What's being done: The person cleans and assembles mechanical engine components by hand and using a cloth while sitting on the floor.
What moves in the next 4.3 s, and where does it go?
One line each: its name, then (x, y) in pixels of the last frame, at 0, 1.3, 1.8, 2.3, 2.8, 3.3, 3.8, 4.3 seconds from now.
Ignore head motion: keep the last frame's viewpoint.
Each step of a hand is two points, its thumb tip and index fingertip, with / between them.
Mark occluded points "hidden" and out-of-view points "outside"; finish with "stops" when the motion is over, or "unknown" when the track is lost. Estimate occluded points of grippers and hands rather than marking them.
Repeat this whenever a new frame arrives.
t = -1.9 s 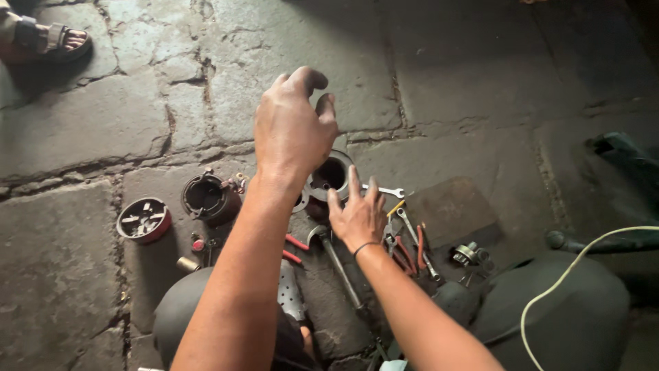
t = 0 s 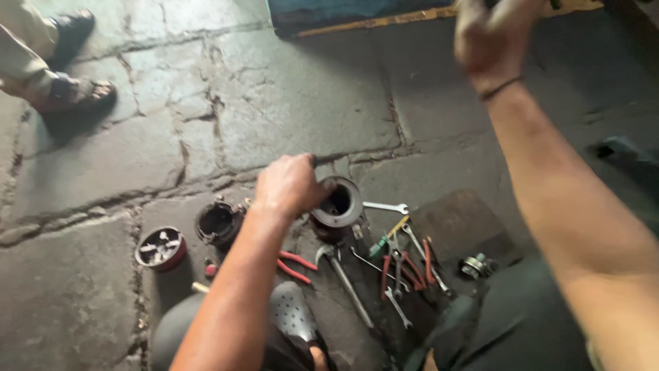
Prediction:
red metal motor housing: (335, 203) (326, 197) (322, 200) (321, 202) (320, 192) (314, 187) (311, 187) (316, 193)
flat metal scraper blade: hidden hidden hidden hidden (387, 178) (360, 184) (353, 187) (347, 203)
left hand: (334, 185)/(311, 167) (307, 224)/(295, 198) (303, 229)/(292, 201) (303, 227)/(290, 201) (313, 208)/(303, 212) (315, 193)/(305, 208) (304, 198)/(292, 210) (303, 223)/(290, 166)
right hand: (483, 12)/(481, 15) (350, 213)/(359, 209) (346, 215)/(354, 217) (357, 210)/(366, 204) (391, 191)/(387, 191) (365, 191)/(373, 187) (359, 196)/(364, 188) (354, 211)/(361, 207)

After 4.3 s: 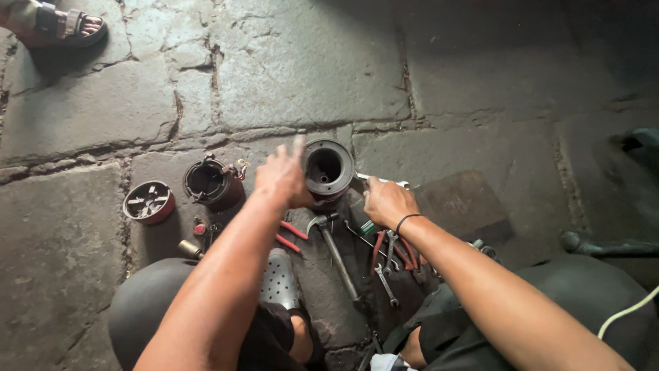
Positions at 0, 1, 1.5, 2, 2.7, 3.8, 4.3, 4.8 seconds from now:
red metal motor housing: (326, 170) (319, 166) (319, 159) (323, 158) (322, 154) stops
flat metal scraper blade: (359, 183) (358, 168) (359, 157) (367, 148) (373, 149) (367, 146) (355, 144) (344, 170)
left hand: (311, 202)/(301, 139) (335, 159)/(313, 170) (332, 183)/(301, 144) (328, 190)/(300, 160) stops
right hand: (366, 193)/(374, 189) (366, 176)/(371, 165) (362, 159)/(367, 154) (350, 151)/(353, 154) (353, 150)/(359, 157) (358, 156)/(364, 122) (354, 155)/(360, 136) (353, 181)/(358, 167)

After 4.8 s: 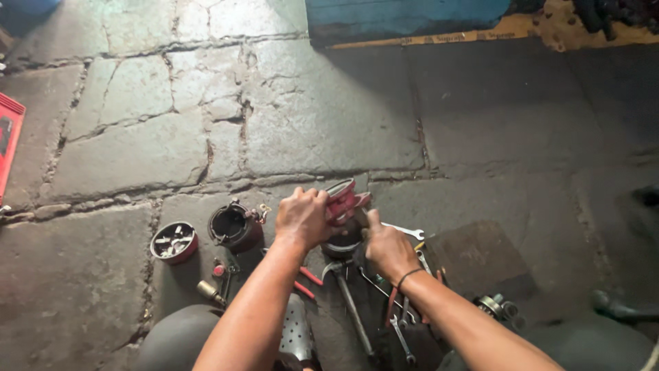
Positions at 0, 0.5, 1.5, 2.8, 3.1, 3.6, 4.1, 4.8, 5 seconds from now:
flat metal scraper blade: (361, 217) (352, 214) (373, 195) (355, 203) (352, 201) (355, 207) (358, 214) (355, 209) (358, 216)
left hand: (344, 234)/(323, 203) (343, 236)/(322, 205) (346, 237)/(324, 205) (337, 131)/(294, 59) (350, 177)/(315, 101) (329, 148)/(298, 95) (333, 165)/(312, 110) (347, 188)/(322, 126) (343, 224)/(318, 159)
right hand: (370, 229)/(375, 215) (365, 237)/(368, 219) (374, 208)/(383, 204) (353, 215)/(360, 211) (352, 214)/(363, 203) (353, 221)/(363, 215) stops

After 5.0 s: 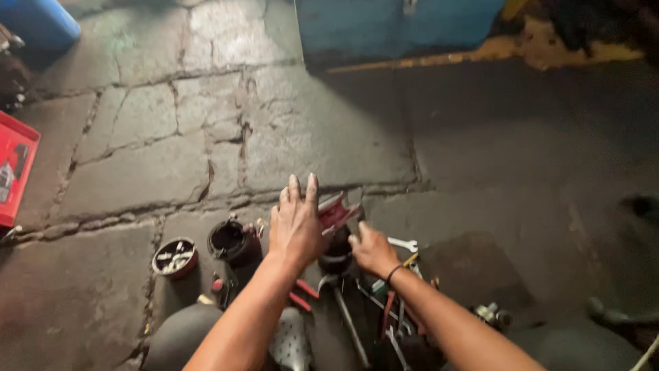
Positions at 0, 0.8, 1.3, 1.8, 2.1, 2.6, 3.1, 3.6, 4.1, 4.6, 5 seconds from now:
flat metal scraper blade: (354, 227) (360, 226) (350, 227) (378, 206) (365, 219) (387, 208) (352, 231) (382, 207) (354, 222) (356, 224) (365, 220)
left hand: (336, 231)/(310, 172) (330, 252)/(318, 204) (334, 262)/(317, 202) stops
right hand: (350, 236)/(360, 227) (359, 221)/(363, 222) (356, 222)/(361, 226) (371, 215)/(372, 223) (366, 220)/(370, 223) (373, 216)/(375, 224) (357, 225)/(361, 228) (368, 214)/(372, 215) (358, 227)/(364, 226) (355, 222)/(360, 223) (354, 233)/(362, 229)

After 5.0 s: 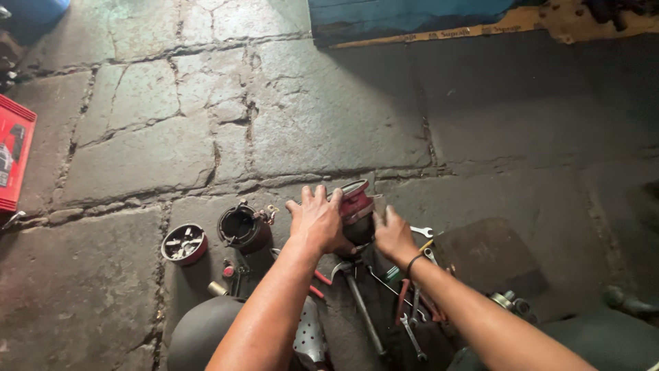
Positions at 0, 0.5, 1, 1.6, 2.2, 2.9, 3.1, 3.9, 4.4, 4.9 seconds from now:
flat metal scraper blade: (379, 207) (381, 208) (376, 209) (364, 217) (384, 187) (392, 213) (367, 191) (397, 180) (398, 174) (392, 181)
right hand: (368, 221)/(375, 217) (374, 219)/(381, 214) (367, 221)/(373, 212) (367, 222)/(374, 214) (385, 201)/(390, 195) (386, 225)/(395, 225) (372, 203)/(376, 203) (390, 192)/(403, 183) (390, 192)/(402, 182) (382, 196)/(397, 186)

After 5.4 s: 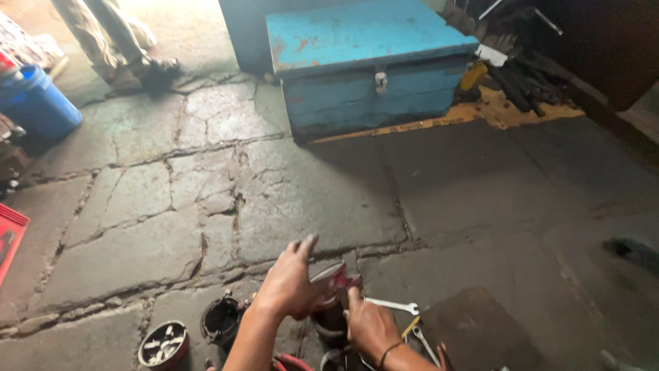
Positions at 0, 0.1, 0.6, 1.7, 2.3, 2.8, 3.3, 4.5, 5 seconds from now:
flat metal scraper blade: (345, 298) (343, 297) (344, 292) hidden (359, 280) (360, 280) (363, 273) (354, 276) (361, 274)
left hand: (333, 285)/(310, 233) (323, 247)/(291, 207) (191, 220)/(256, 187) (331, 316)/(310, 285) (333, 309)/(317, 283) stops
right hand: (345, 313)/(357, 299) (344, 311)/(356, 298) (344, 308)/(356, 294) (374, 272)/(378, 271) (361, 278)/(365, 273) (363, 278)/(367, 271) (363, 272)/(369, 265) (355, 283)/(361, 273) (356, 279)/(365, 274)

